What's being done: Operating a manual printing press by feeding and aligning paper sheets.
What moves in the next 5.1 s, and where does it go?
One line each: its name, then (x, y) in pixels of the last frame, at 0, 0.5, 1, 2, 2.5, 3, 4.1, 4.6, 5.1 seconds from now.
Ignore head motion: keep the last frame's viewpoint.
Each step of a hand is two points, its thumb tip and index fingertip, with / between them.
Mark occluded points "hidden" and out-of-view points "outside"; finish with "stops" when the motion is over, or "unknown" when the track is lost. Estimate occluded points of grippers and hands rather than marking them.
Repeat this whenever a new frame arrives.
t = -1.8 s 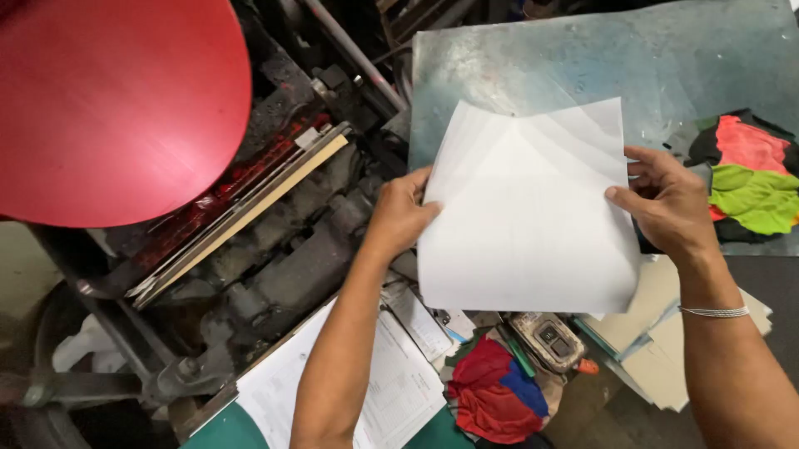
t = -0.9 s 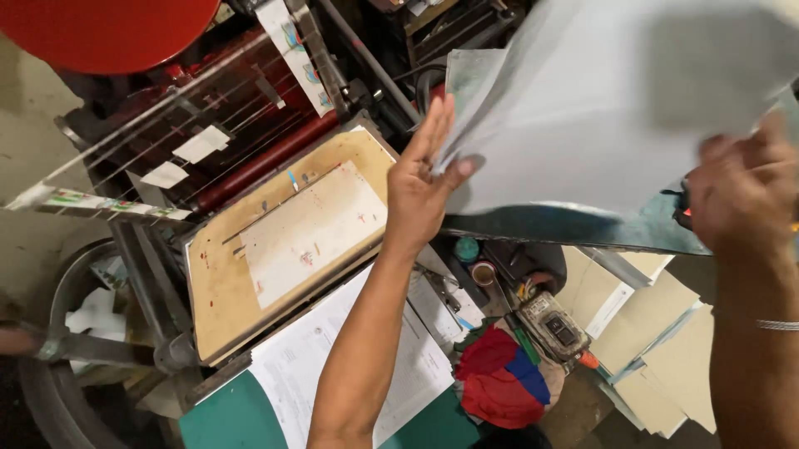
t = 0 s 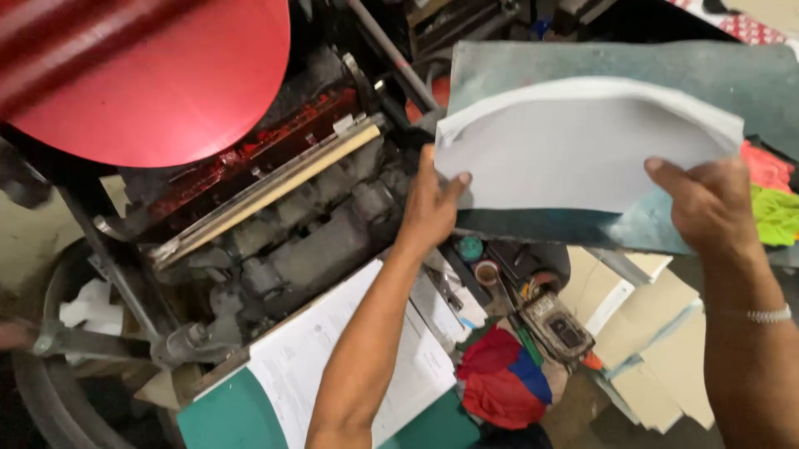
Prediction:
stack of white paper: (587, 150) (531, 213) (611, 93) (483, 158) stops
press lever with orange handle: (15, 334) (15, 334) (15, 334) (15, 334) (15, 334) (44, 334) outside stops
printed form sheet: hidden hidden hidden hidden hidden (387, 194) hidden hidden (278, 215)
left hand: (467, 173)/(449, 146) (461, 184)/(465, 172) (492, 87)/(495, 71) outside/(271, 431) (298, 442)/(253, 421) (50, 312)/outside outside (323, 390)/(302, 378) (312, 272)/(272, 250)
right hand: (652, 168)/(652, 167) (611, 195)/(592, 162) (733, 103)/(719, 107) unknown

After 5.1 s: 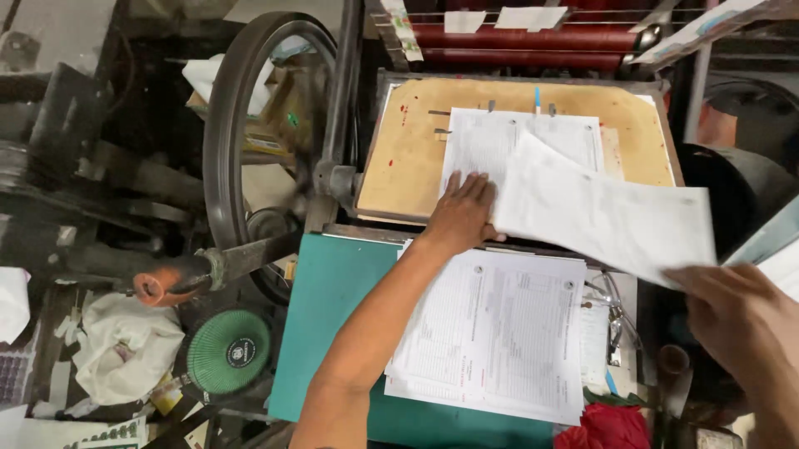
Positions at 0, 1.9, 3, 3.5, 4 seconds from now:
printed form sheet: (512, 150) (499, 342) hidden hidden hidden
printed form sheet: (605, 218) (528, 166) (492, 348) (496, 343) (496, 343)
printed form sheet: hidden (653, 260) hidden hidden (527, 157)
left hand: (503, 236)/(486, 182) (522, 232)/(504, 180) (432, 386)/(421, 350) (451, 372)/(443, 338) (522, 236)/(502, 182)
right hand: (694, 287)/(676, 276) (745, 355)/(728, 341) (757, 420)/(733, 425) unknown

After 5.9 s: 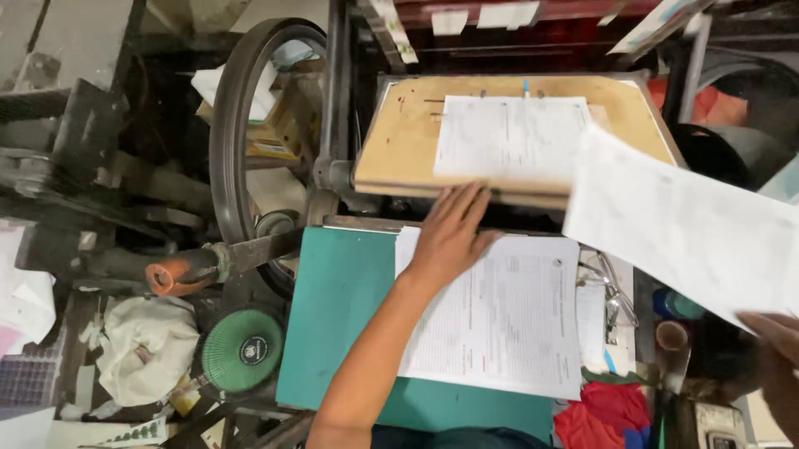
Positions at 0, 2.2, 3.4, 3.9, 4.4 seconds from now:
printed form sheet: (512, 140) (494, 304) hidden hidden hidden
printed form sheet: hidden (514, 131) (494, 302) stops
printed form sheet: hidden (671, 220) hidden hidden (511, 123)
left hand: (495, 234)/(480, 191) (515, 196)/(498, 150) (425, 315)/(428, 288) (413, 280)/(411, 257) (508, 209)/(493, 155)

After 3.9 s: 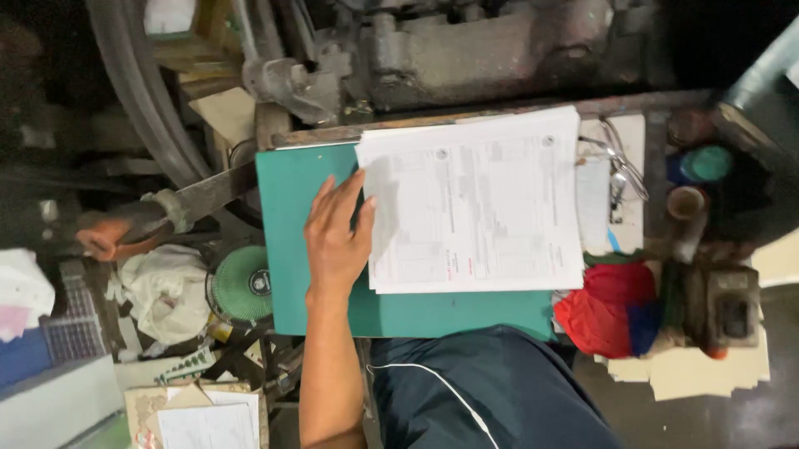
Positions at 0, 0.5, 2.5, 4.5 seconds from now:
printed form sheet: hidden outside (477, 204) hidden
printed form sheet: hidden (608, 17) outside (475, 203)
printed form sheet: hidden hidden (684, 49) outside
left hand: (375, 196)/(365, 170) (484, 83)/(455, 7) (489, 78)/(454, 12) (481, 85)/(457, 23)

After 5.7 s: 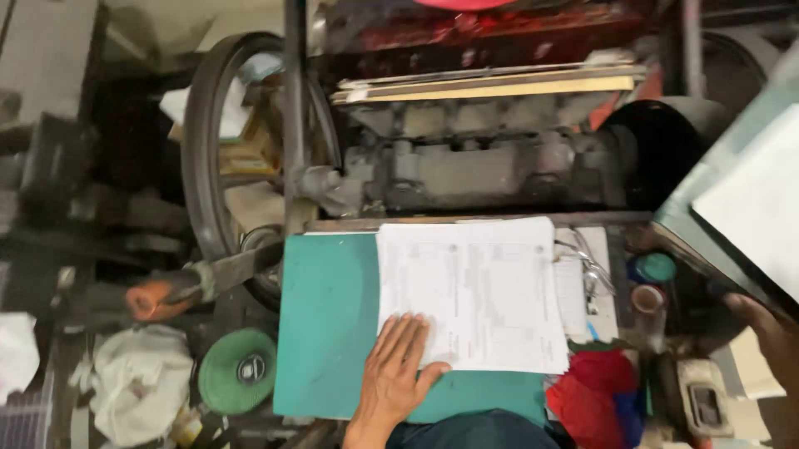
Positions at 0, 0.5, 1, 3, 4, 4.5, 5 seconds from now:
printed form sheet: hidden hidden (485, 129) (482, 289) hidden hidden hidden
printed form sheet: hidden hidden (653, 188) (476, 124) (465, 287) (491, 281) (491, 281)
left hand: (450, 369)/(426, 327) (450, 330)/(431, 299) (490, 191)/(467, 146) (484, 200)/(465, 158) (433, 346)/(416, 309) (425, 314)/(419, 287) (487, 204)/(478, 165)

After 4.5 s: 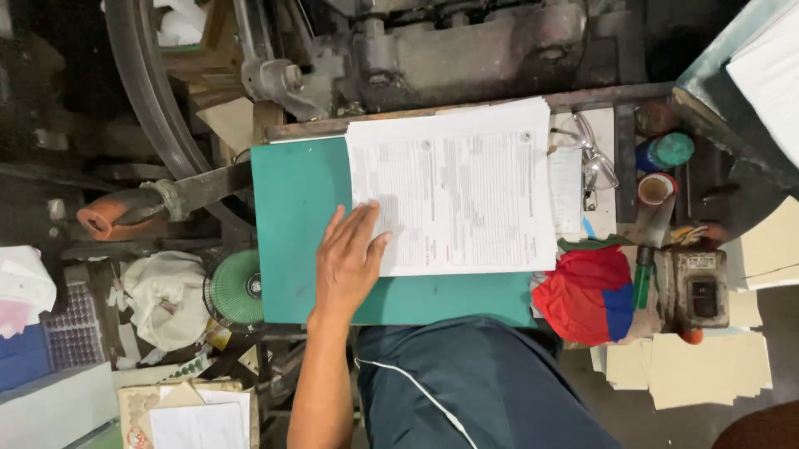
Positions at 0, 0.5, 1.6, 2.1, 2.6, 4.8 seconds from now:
printed form sheet: hidden outside (445, 191) (445, 191) (445, 191) hidden
printed form sheet: hidden (686, 64) hidden hidden outside (469, 192)
printed form sheet: hidden hidden hidden hidden (631, 55) (441, 9)
left hand: (387, 233)/(377, 203) (458, 92)/(442, 36) (337, 225)/(313, 198) (325, 225)/(301, 200) (446, 81)/(419, 31) (439, 94)/(421, 41)

